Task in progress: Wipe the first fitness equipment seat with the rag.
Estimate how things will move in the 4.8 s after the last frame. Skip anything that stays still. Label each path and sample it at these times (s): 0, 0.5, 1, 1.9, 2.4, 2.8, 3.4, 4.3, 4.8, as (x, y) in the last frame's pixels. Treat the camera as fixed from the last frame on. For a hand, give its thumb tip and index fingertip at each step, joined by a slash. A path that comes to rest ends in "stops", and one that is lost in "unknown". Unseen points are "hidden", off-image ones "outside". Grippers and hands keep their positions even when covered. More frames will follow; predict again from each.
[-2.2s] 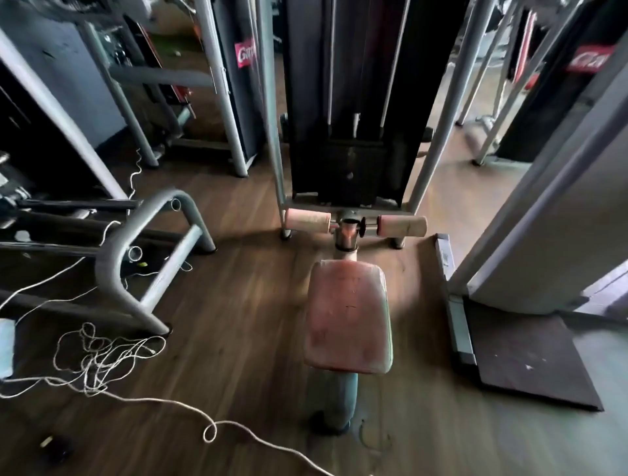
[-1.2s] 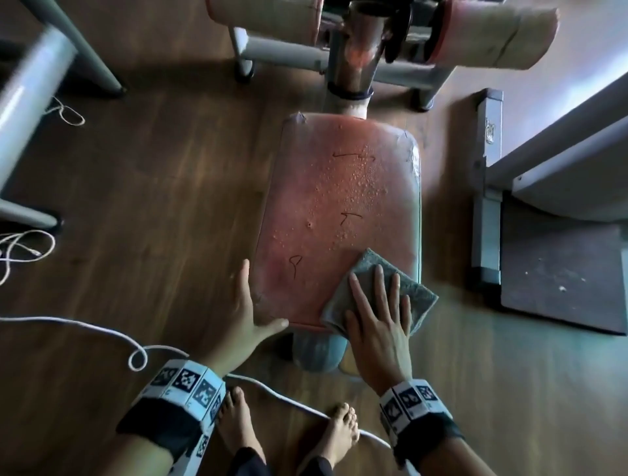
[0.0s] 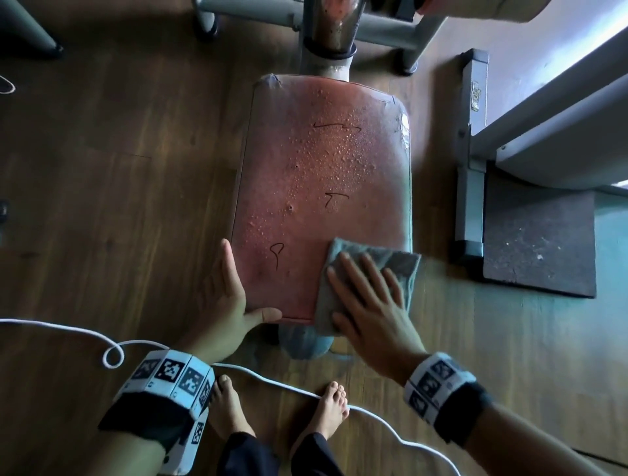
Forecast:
gray folded rag: (366, 285) (305, 304) (288, 295) (289, 289) (301, 295) (302, 293) (275, 227) (291, 263) (375, 277)
left hand: (281, 313)/(221, 241) (234, 285)/(223, 259) (230, 289)/(223, 266) (225, 285)/(223, 270) (231, 287)/(228, 274) (231, 287)/(227, 277) (223, 284)/(224, 278) (231, 278)/(228, 274) (272, 218)/(236, 201)
right hand: (337, 314)/(336, 271) (288, 320)/(287, 277) (273, 299)/(282, 259) (280, 293)/(278, 255) (294, 302)/(290, 263) (290, 300)/(289, 262) (248, 239)/(242, 198) (262, 273)/(265, 224) (349, 266)/(368, 228)

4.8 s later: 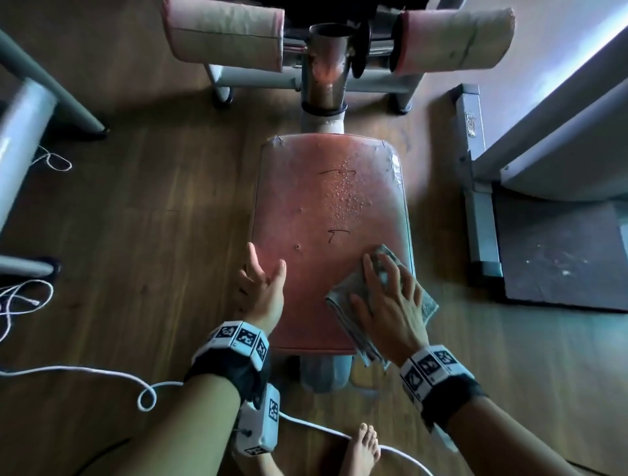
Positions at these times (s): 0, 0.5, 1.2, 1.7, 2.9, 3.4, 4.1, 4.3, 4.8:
gray folded rag: (380, 304) (350, 286) (340, 292) (334, 285) (352, 279) (338, 260) (386, 216) (375, 241) (358, 222)
right hand: (354, 296)/(369, 259) (327, 275)/(336, 237) (339, 282)/(344, 255) (332, 272)/(338, 242) (355, 270)/(359, 239) (330, 257)/(334, 222) (377, 216)/(387, 183) (358, 247)/(362, 212) (341, 229)/(344, 195)

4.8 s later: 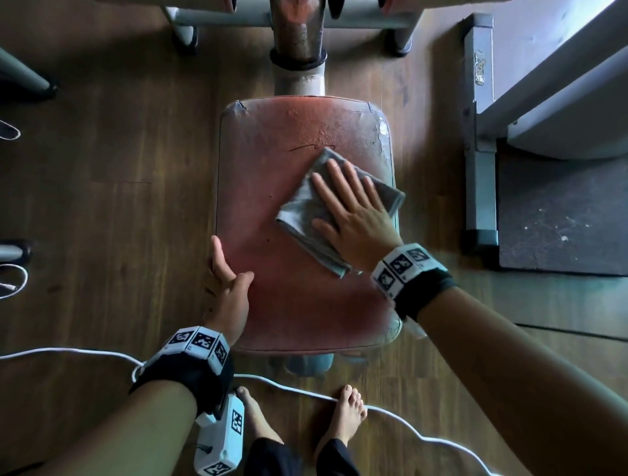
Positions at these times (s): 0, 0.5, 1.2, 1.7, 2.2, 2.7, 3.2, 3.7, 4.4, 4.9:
gray folded rag: (338, 210) (377, 321) (380, 296) (379, 223) (382, 239) (372, 163) (374, 161) (366, 125) (353, 122) (265, 122)
right hand: (317, 219)/(321, 177) (376, 332)/(403, 295) (389, 291)/(408, 256) (387, 215)/(398, 181) (388, 228)/(400, 192) (371, 155)/(394, 127) (379, 156)/(391, 121) (350, 118)/(334, 109) (347, 106)/(332, 98) (251, 114)/(232, 97)

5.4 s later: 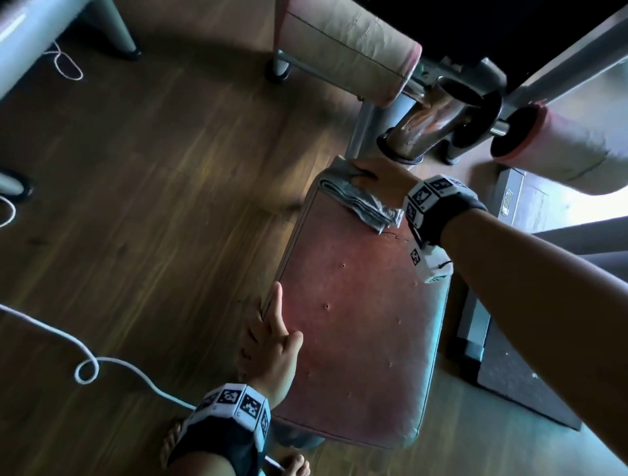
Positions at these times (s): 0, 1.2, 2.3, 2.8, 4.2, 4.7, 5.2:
gray folded rag: (357, 193) (416, 281) (395, 274) (393, 266) (419, 230) (369, 246) (331, 252)
right hand: (352, 180)/(345, 168) (414, 281)/(419, 250) (394, 273)/(395, 245) (395, 262)/(397, 230) (398, 232)/(410, 201) (355, 263)/(353, 227) (315, 269)/(309, 231)

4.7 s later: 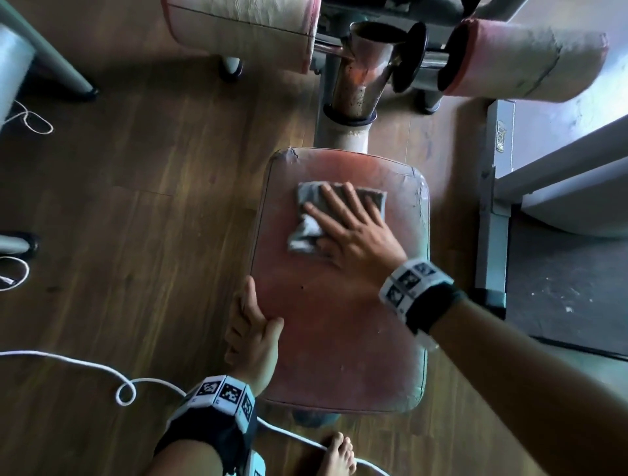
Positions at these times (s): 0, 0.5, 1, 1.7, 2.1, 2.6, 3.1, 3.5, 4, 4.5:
gray folded rag: (336, 218) (297, 234) (298, 245) (298, 245) (298, 235) (285, 193) (287, 196) (286, 189) (277, 234) (274, 272)
left hand: (278, 312)/(244, 277) (275, 314)/(244, 279) (277, 316)/(245, 278) (244, 296)/(223, 282) (333, 229)/(296, 193) (289, 178)/(265, 161) (289, 183)/(268, 158) (286, 175)/(267, 150) (275, 221)/(254, 197) (275, 261)/(248, 227)
right hand: (320, 239)/(312, 204) (281, 254)/(265, 218) (375, 279)/(418, 263) (362, 275)/(419, 259) stops

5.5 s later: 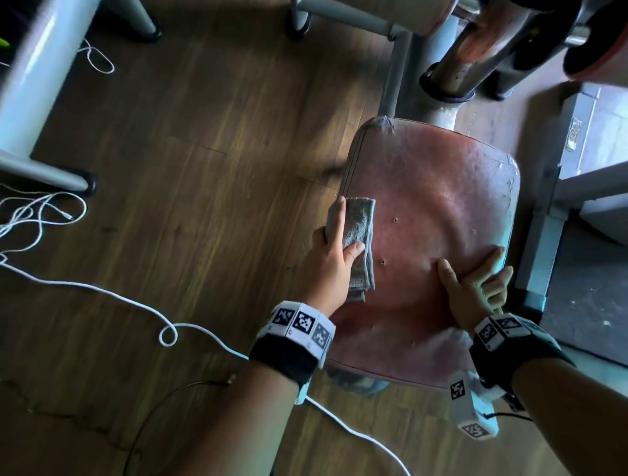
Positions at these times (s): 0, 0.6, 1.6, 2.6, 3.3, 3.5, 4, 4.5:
gray folded rag: (353, 247) (351, 264) (340, 356) (350, 355) (367, 358) (393, 353) (446, 356) (450, 361)
left hand: (362, 245)/(340, 200) (357, 259)/(335, 216) (356, 369)/(313, 344) (365, 357)/(309, 357) (397, 361)/(355, 346) (436, 358)/(420, 325) (368, 335)/(360, 300) (324, 325)/(330, 290)
right hand: (440, 258)/(500, 250) (440, 258)/(502, 250) (475, 347)/(480, 325) (474, 351)/(474, 341) (475, 354)/(476, 342) (473, 356)/(477, 339) (437, 357)/(466, 324) (442, 370)/(476, 353)

